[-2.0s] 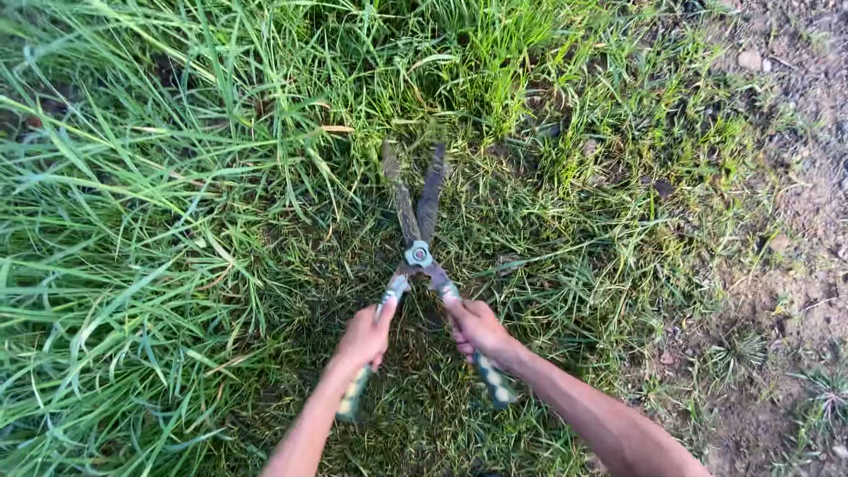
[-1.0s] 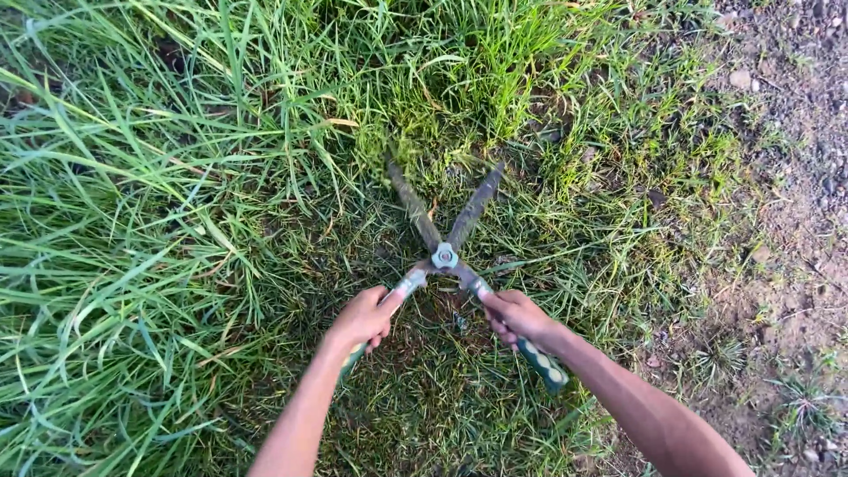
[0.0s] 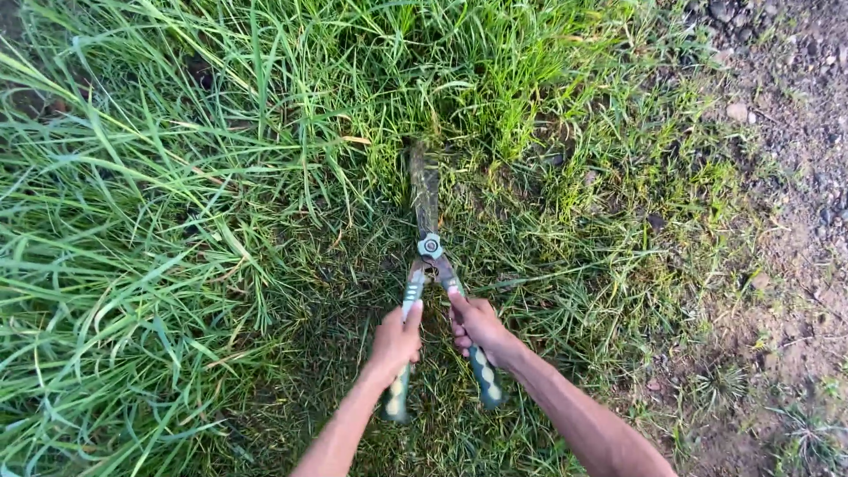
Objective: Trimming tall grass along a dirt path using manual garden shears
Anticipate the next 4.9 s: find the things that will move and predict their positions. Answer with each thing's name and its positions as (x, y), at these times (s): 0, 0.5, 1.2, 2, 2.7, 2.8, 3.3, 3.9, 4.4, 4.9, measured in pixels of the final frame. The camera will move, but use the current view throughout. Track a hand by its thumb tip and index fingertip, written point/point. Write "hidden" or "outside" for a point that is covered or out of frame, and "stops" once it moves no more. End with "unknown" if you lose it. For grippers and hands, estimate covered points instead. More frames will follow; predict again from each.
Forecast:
green-handled garden shears: (429, 246) (425, 243) (428, 244) (420, 240) (429, 232) (427, 241) (428, 228) (453, 266) (449, 259) (440, 238)
left hand: (416, 309)/(419, 325) (419, 309)/(432, 321) (423, 307)/(429, 324) (418, 311)/(429, 322) (419, 302)/(426, 317) (404, 310)/(407, 322) (429, 299)/(437, 320) (396, 308)/(395, 325) (391, 320)/(391, 341) (420, 316)/(427, 324)
right hand: (453, 295)/(449, 316) (451, 285)/(449, 308) (453, 287)/(449, 312) (444, 282)/(444, 309) (448, 276)/(445, 300) (451, 285)/(449, 308) (450, 266)/(450, 294) (488, 304)/(491, 331) (481, 304)/(480, 332) (466, 284)/(464, 307)

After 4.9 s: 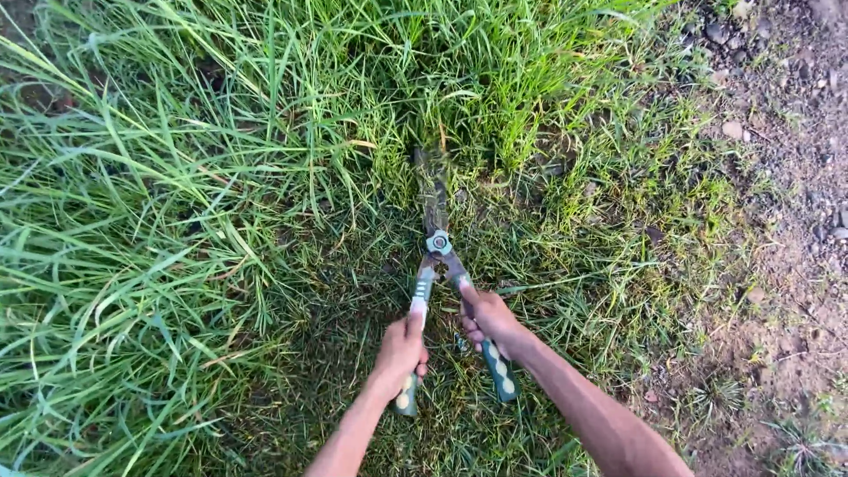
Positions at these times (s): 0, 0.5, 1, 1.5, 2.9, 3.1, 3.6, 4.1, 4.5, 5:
green-handled garden shears: (440, 242) (431, 237) (482, 270) (505, 291) (453, 286) (421, 264) (438, 254) (520, 303) (396, 272) (440, 302)
left hand: (417, 320)/(424, 328) (420, 309)/(433, 327) (423, 319)/(409, 328) (523, 307)/(485, 293) (441, 309)/(407, 306) (403, 321)/(406, 338) (419, 301)/(419, 319) (486, 345)/(476, 359) (358, 335)/(361, 342) (412, 361)/(414, 374)
right hand: (464, 289)/(462, 312) (456, 276)/(453, 301) (501, 320)/(496, 347) (518, 341)/(508, 374) (474, 335)/(469, 365) (450, 310)/(447, 337) (459, 297)/(455, 325) (528, 359)/(517, 379) (428, 315)/(427, 336) (474, 348)/(469, 371)

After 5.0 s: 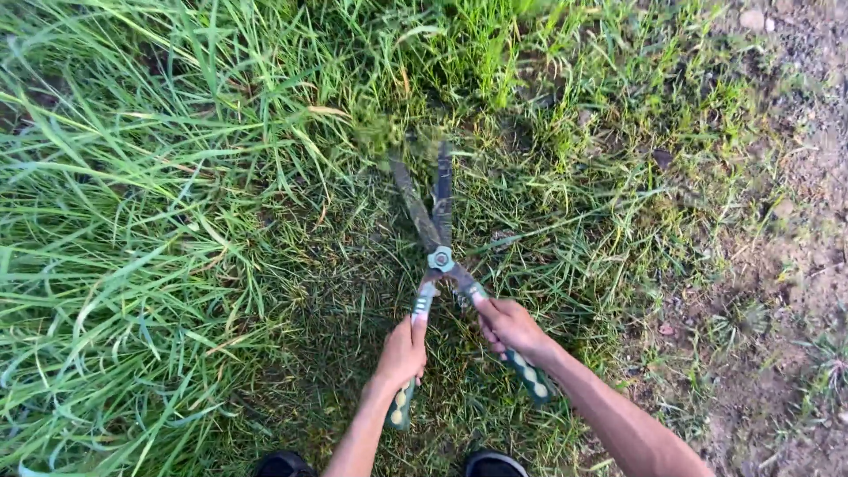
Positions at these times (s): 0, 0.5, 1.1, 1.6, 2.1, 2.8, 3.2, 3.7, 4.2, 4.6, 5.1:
green-handled garden shears: (441, 260) (431, 232) (429, 219) (445, 227) (438, 244) (398, 241) (426, 207) (465, 235) (405, 187) (435, 194) (435, 196)
left hand: (421, 321)/(426, 333) (419, 301)/(421, 308) (415, 285)/(426, 297) (408, 286)/(416, 300) (392, 302)/(395, 323) (405, 318)/(412, 332) (443, 278)/(438, 288) (419, 302)/(422, 306) (414, 261)/(421, 291) (459, 261)/(438, 272) (451, 266)/(438, 276)
right hand: (481, 301)/(478, 324) (456, 281)/(454, 304) (450, 263)/(447, 288) (479, 267)/(480, 291) (482, 283)/(482, 309) (436, 287)/(442, 311) (453, 248)/(454, 279) (499, 285)/(503, 315) (436, 237)/(435, 267) (464, 237)/(461, 262) (466, 234)/(467, 262)

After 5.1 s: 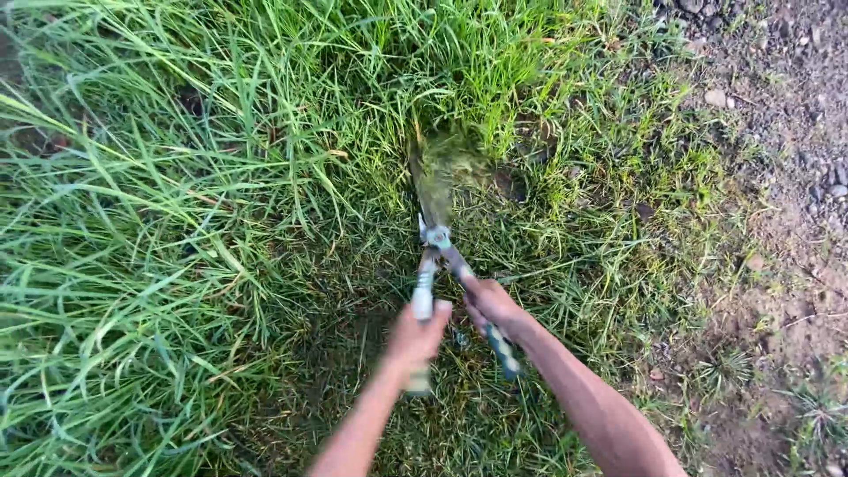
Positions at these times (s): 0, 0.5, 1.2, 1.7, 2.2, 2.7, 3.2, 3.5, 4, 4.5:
green-handled garden shears: (437, 238) (472, 245) (503, 253) (423, 116) (403, 194) (619, 196) hidden hidden hidden hidden
left hand: (451, 305)/(439, 315) (420, 297)/(399, 309) (533, 269)/(483, 247) (452, 120)/(408, 155) (427, 222)/(379, 213) (746, 448)/(484, 235) unknown
right hand: (465, 276)/(466, 303) (499, 293)/(496, 323) (521, 320)/(514, 350) (463, 202)/(459, 245) (431, 273)/(419, 319) (623, 375)/(574, 446) unknown

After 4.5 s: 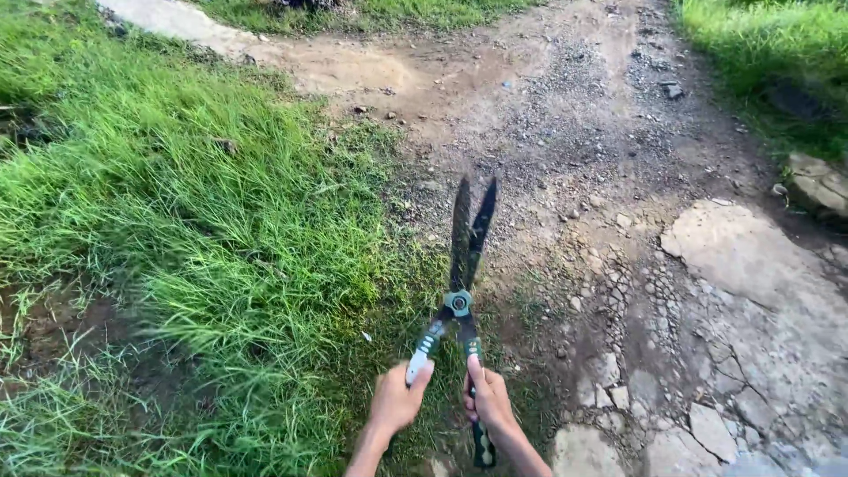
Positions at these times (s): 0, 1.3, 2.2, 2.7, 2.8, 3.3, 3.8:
green-handled garden shears: (458, 303) (471, 291) (473, 290) (473, 296) (474, 301) (469, 293) (464, 276)
left hand: (430, 367)/(426, 386) (492, 288)/(454, 297) (462, 358)/(468, 379) (455, 361)/(467, 386) (450, 363)/(454, 393) (446, 354)/(453, 386) (440, 346)/(462, 378)
right hand: (472, 357)/(467, 389) (502, 346)/(505, 379) (499, 342)/(488, 381) (506, 350)/(495, 390) (518, 349)/(511, 390) (524, 326)/(518, 355) (493, 292)/(498, 285)

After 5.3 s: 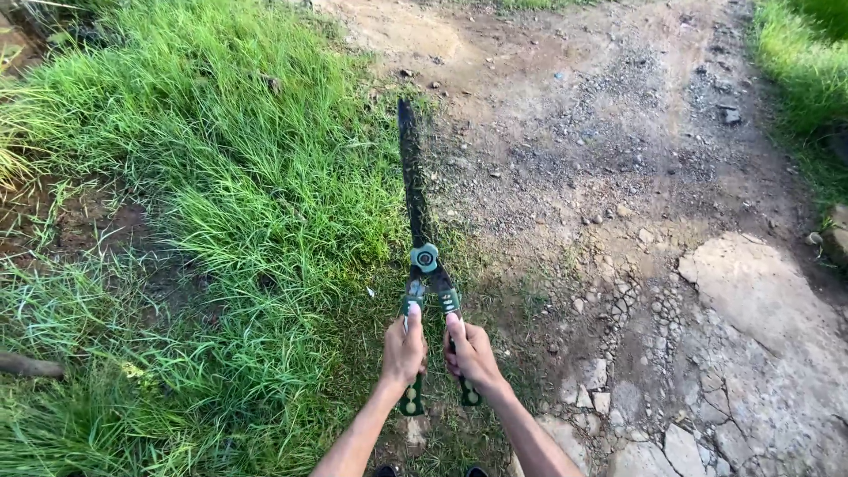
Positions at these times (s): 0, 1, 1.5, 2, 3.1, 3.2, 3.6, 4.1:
green-handled garden shears: (424, 258) (427, 268) (486, 250) (481, 280) (390, 292) (388, 301) (382, 321) (371, 322)
left hand: (414, 313)/(419, 339) (410, 320)/(406, 339) (478, 293)/(476, 314) (477, 320)/(468, 333) (385, 334)/(378, 345) (383, 345)/(380, 350) (382, 350)/(382, 356) (377, 344)/(378, 350)
right hand: (450, 317)/(449, 348) (462, 320)/(461, 348) (511, 275)/(506, 300) (502, 300)/(504, 323) (410, 295)/(410, 318) (406, 301)/(409, 324) (400, 328)/(405, 344) (388, 328)/(395, 338)

